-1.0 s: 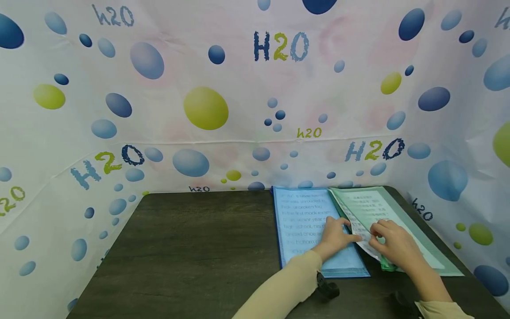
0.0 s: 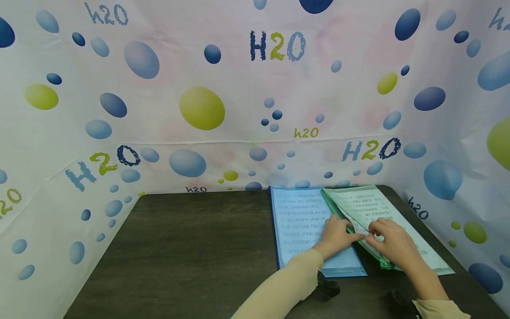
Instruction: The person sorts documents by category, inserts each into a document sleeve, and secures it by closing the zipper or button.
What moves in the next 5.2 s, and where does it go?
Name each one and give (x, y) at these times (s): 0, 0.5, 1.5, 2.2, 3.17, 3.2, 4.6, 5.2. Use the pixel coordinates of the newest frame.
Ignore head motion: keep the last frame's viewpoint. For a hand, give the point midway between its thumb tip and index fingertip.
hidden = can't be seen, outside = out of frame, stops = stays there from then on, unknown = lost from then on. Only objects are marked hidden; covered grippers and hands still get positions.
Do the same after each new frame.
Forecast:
left hand: (359, 232) (362, 240) (383, 274) (384, 272) (381, 261) (380, 260) (371, 255) (371, 256)
right hand: (371, 238) (371, 239) (368, 242) (376, 243) (396, 271) (394, 271) (390, 262) (391, 263)

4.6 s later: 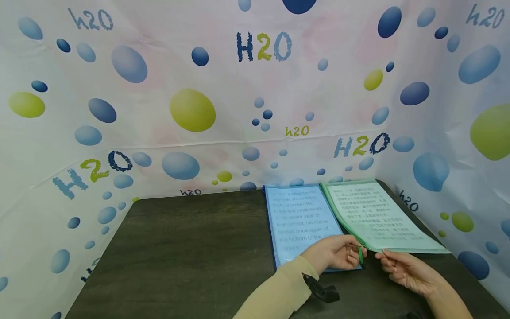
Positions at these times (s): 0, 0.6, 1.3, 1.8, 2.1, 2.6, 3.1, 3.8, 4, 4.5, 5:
white sheet with handwritten text: (374, 216) (376, 217) (383, 221) (381, 223) (379, 222) stops
green zippered document sleeve: (375, 217) (378, 218) (386, 222) (384, 224) (381, 223) stops
left hand: (365, 249) (365, 249) (373, 253) (366, 246) (361, 236) (354, 223) (343, 211) (330, 199) (327, 197) (320, 193) (312, 189)
right hand: (382, 255) (383, 255) (385, 255) (389, 260) (390, 260) (388, 260) (389, 262) (391, 266) (392, 267) (398, 265) (405, 263)

